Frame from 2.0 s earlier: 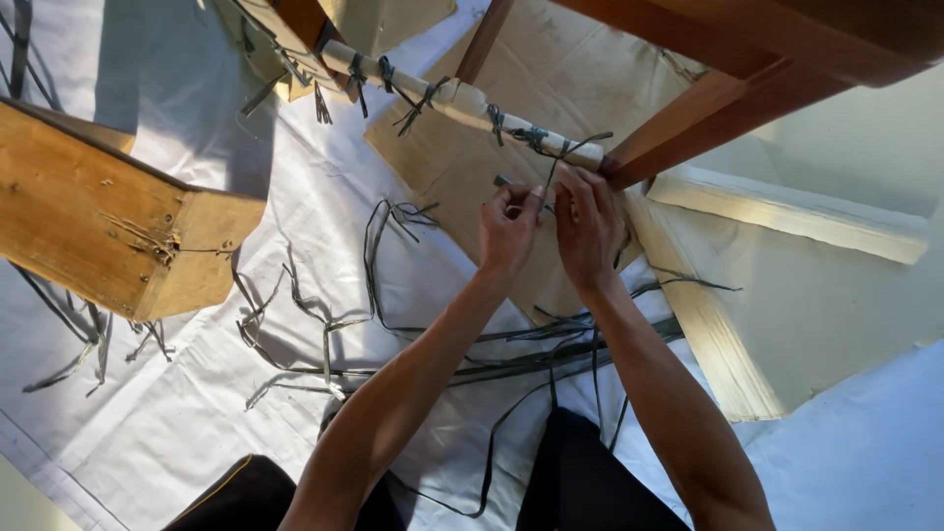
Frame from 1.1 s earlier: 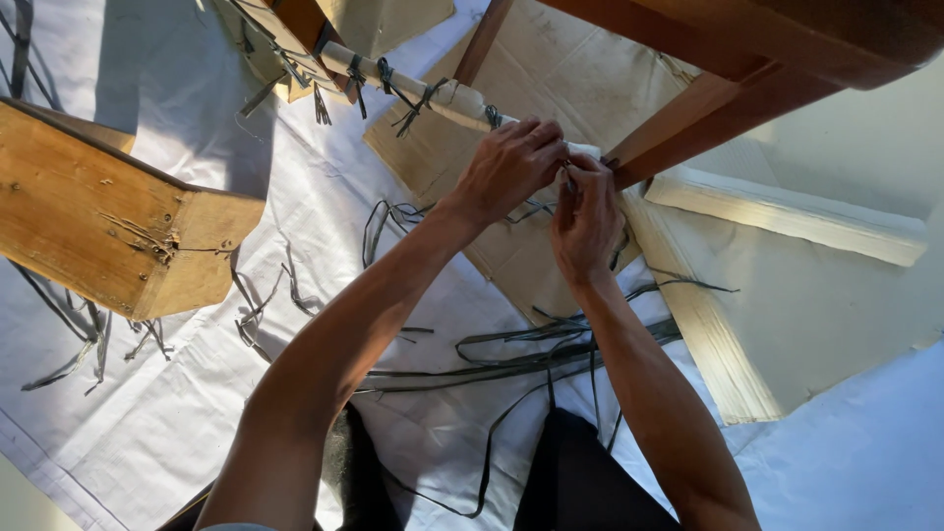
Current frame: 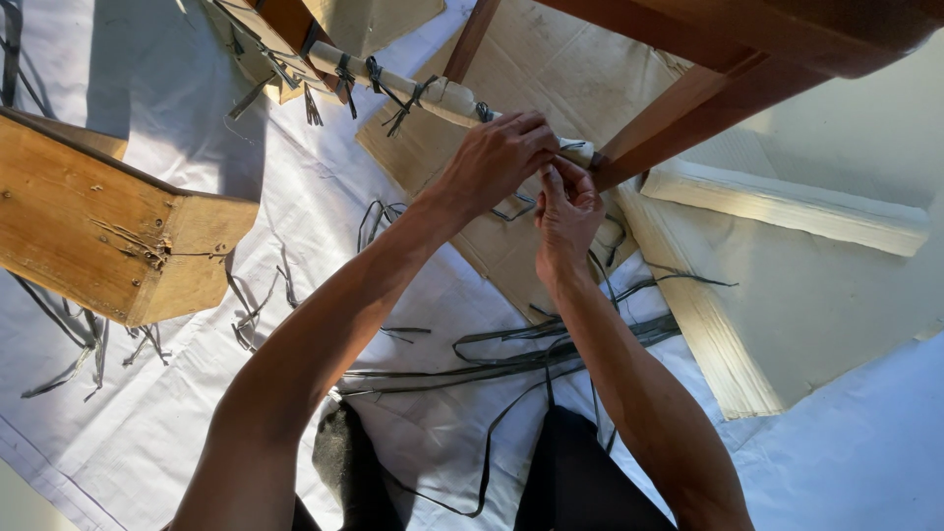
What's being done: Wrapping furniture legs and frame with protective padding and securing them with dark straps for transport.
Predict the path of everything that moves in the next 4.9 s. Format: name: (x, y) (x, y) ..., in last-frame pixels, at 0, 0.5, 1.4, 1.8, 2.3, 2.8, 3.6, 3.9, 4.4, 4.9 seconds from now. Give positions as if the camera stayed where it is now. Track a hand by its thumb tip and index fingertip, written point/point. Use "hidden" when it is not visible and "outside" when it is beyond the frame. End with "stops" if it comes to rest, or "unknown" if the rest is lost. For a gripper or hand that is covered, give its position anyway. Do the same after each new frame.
short dark strap: (569, 146) (567, 150) (558, 142) stops
left hand: (551, 159)/(548, 149) (549, 154)/(548, 149) (542, 176)/(544, 143) (540, 163)/(540, 153) (541, 169)/(540, 159) (534, 172)/(536, 159) (538, 164)/(533, 163) (537, 172)/(534, 163) (532, 165)/(534, 162) (539, 162)/(538, 162)

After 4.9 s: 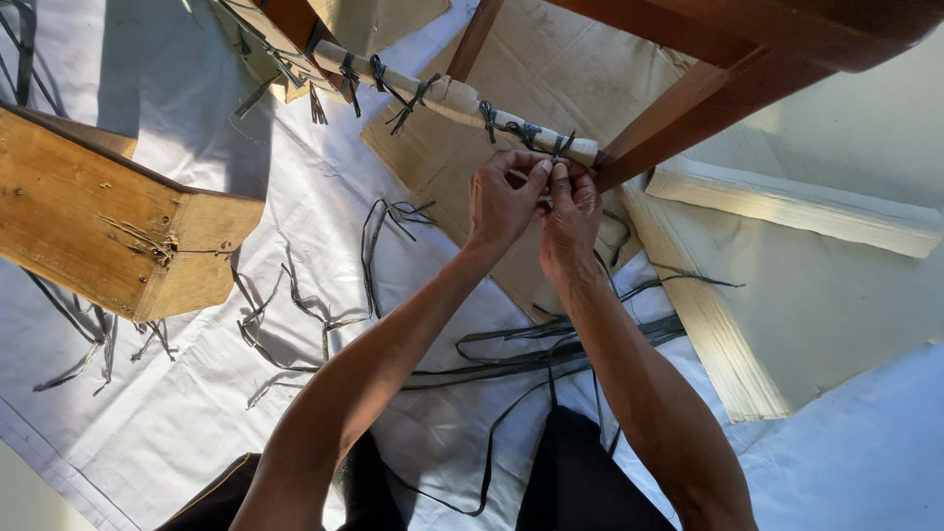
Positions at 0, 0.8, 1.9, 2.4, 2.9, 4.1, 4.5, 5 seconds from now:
short dark strap: (562, 146) (558, 146) (561, 146) (560, 145) (550, 163) stops
left hand: (547, 162)/(547, 161) (544, 156)/(547, 165) (549, 162)/(546, 162) (555, 148)/(545, 146) (502, 170)/(500, 159) (289, 271)/(287, 249) (287, 289)/(288, 260) (286, 284)/(286, 257)
right hand: (560, 165)/(553, 163) (557, 166)/(554, 163) (560, 166)/(553, 166) (563, 168)/(565, 161) (561, 223)/(568, 212) (511, 256)/(498, 234) (532, 265)/(520, 240) (704, 223)/(714, 170)

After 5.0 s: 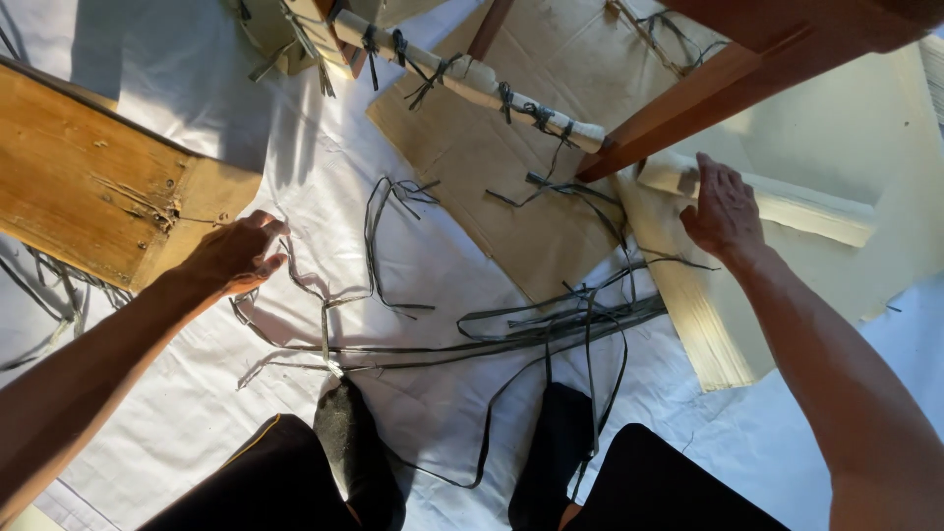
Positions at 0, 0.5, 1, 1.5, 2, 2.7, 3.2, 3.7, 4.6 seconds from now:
folded cardboard padding strip: (760, 199) (765, 204) (833, 121) (794, 83) (775, 112) (693, 72) (694, 67) (687, 58) (673, 66)
long dark strap: (568, 189) (568, 189) (568, 189) (568, 189) (594, 276) (605, 256) (605, 256) (598, 256) (708, 193)
left hand: (285, 257)/(283, 229) (338, 244)/(339, 215) (401, 235)/(409, 201) (515, 234)/(531, 213) (538, 302)/(548, 291) (730, 93)/(707, 7) (736, 94)/(709, 11) (729, 98)/(699, 9) (697, 104)/(685, 25)
right hand: (689, 207)/(699, 159) (700, 184)/(709, 162) (821, 113)/(938, 95) (797, 107)/(891, 87) (790, 124)/(870, 94) (658, 98)/(752, 64) (589, 202)/(604, 176) (579, 274)/(570, 264) (745, 94)/(744, 103)

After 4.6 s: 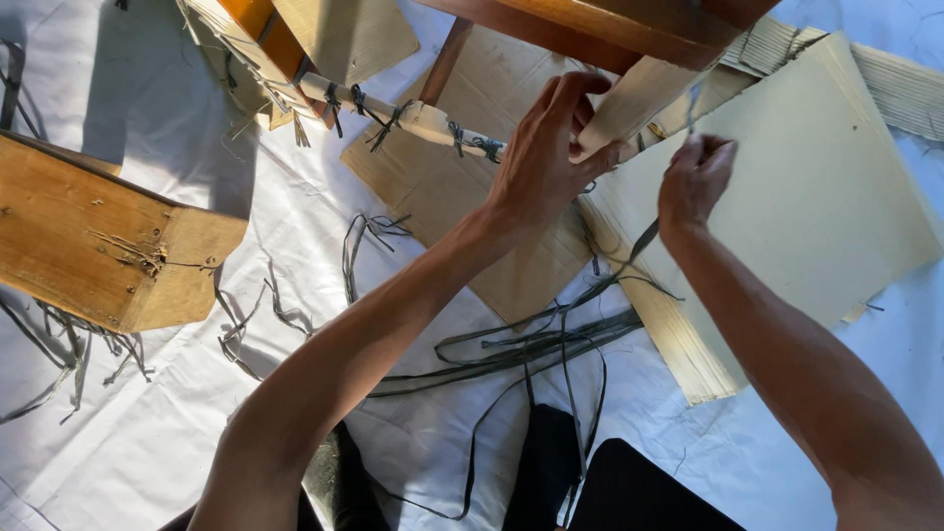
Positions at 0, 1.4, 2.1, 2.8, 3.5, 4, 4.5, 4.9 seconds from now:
folded cardboard padding strip: (617, 115) (603, 138) (615, 127) (624, 131) (617, 152) (633, 109) (639, 102) (609, 144)
long dark strap: (653, 229) (667, 198) (657, 168) (621, 194) (622, 222) (577, 215) (617, 179) (607, 128)
left hand: (629, 150)/(608, 83) (629, 130)/(603, 46) (638, 134)/(566, 136) (599, 133)/(569, 165) (584, 248)/(555, 261) (580, 249)/(556, 263) (588, 188)/(579, 131) (527, 117)/(551, 123)
right hand: (692, 133)/(693, 142) (707, 92)/(652, 86) (687, 89)/(724, 70) (635, 148)/(634, 134) (635, 133)/(644, 129) (587, 158)/(578, 132) (581, 162)/(586, 145) (654, 145)/(634, 137)

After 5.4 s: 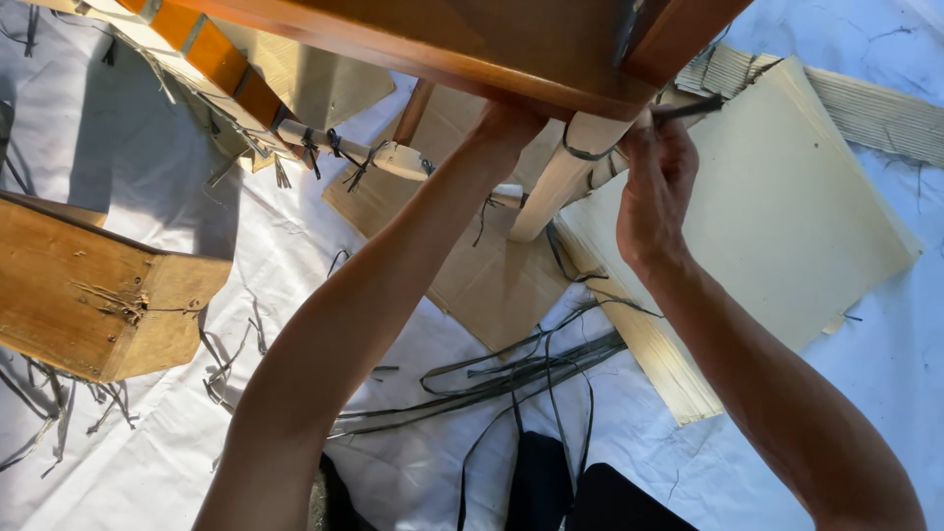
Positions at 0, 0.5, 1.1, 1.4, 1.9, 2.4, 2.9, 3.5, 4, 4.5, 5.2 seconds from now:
folded cardboard padding strip: (563, 174) (563, 174) (598, 119) (594, 121) (582, 160) stops
long dark strap: (587, 155) (571, 155) (691, 114) (607, 167) (574, 139) (569, 156) (571, 150) (566, 150) (572, 159) (576, 165) (568, 174)
left hand: (558, 81)/(557, 75) (571, 93)/(561, 67) (599, 163)/(625, 126) (577, 177)/(582, 158) (485, 111)/(495, 114) (516, 79)/(512, 73) (491, 99)/(501, 91) (491, 144)/(490, 137) (536, 204)/(547, 158) (563, 211)/(577, 194) (575, 245)/(574, 232)
right hand: (641, 116)/(621, 115) (631, 95)/(622, 83) (644, 86)/(643, 55) (647, 87)/(657, 58) (655, 69)/(630, 79) (633, 27)/(624, 19) (735, 80)/(712, 88) (569, 219)/(571, 221) (534, 209)/(550, 203) (569, 210)/(582, 202) (566, 187)/(568, 172)

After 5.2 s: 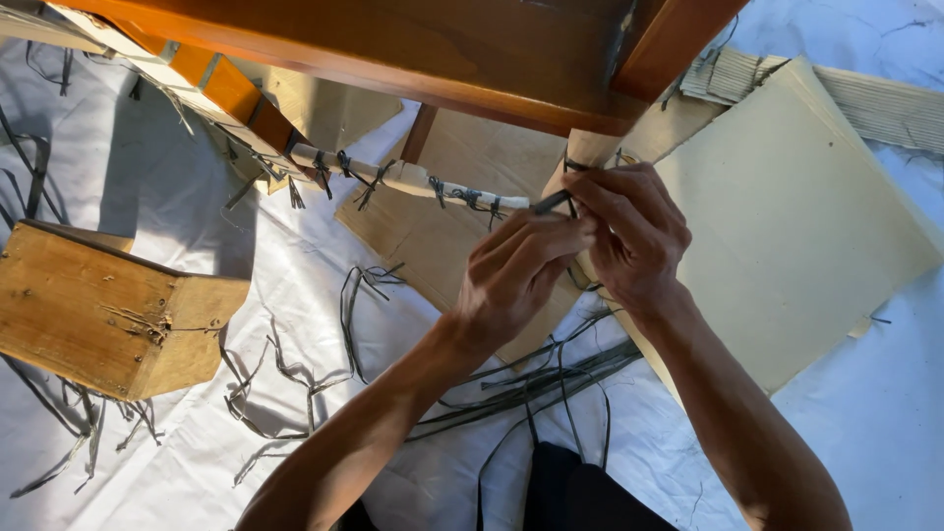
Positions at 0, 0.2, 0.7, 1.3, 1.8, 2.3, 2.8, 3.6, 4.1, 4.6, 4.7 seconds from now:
long dark strap: (572, 177) (573, 167) (565, 206) (585, 170) (588, 167) (587, 158) (583, 156) (579, 164) (583, 162) (581, 168) (581, 174)
left hand: (584, 248)/(580, 235) (587, 236)/(583, 219) (556, 193)/(569, 168) (577, 182)/(579, 190) (565, 179)/(558, 178) (531, 145)/(534, 139) (540, 145)/(542, 139) (568, 163)/(566, 169) (566, 166)/(563, 171) (569, 175)/(559, 158) (571, 180)/(568, 153)
right hand: (574, 191)/(573, 175) (564, 204)/(564, 180) (569, 209)/(571, 202) (572, 196)/(588, 201) (591, 189)/(606, 195) (607, 171)/(628, 148) (609, 166)/(616, 165) (584, 198)/(565, 203) (581, 178)/(570, 193) (603, 169)/(580, 186) (606, 166)/(581, 186)

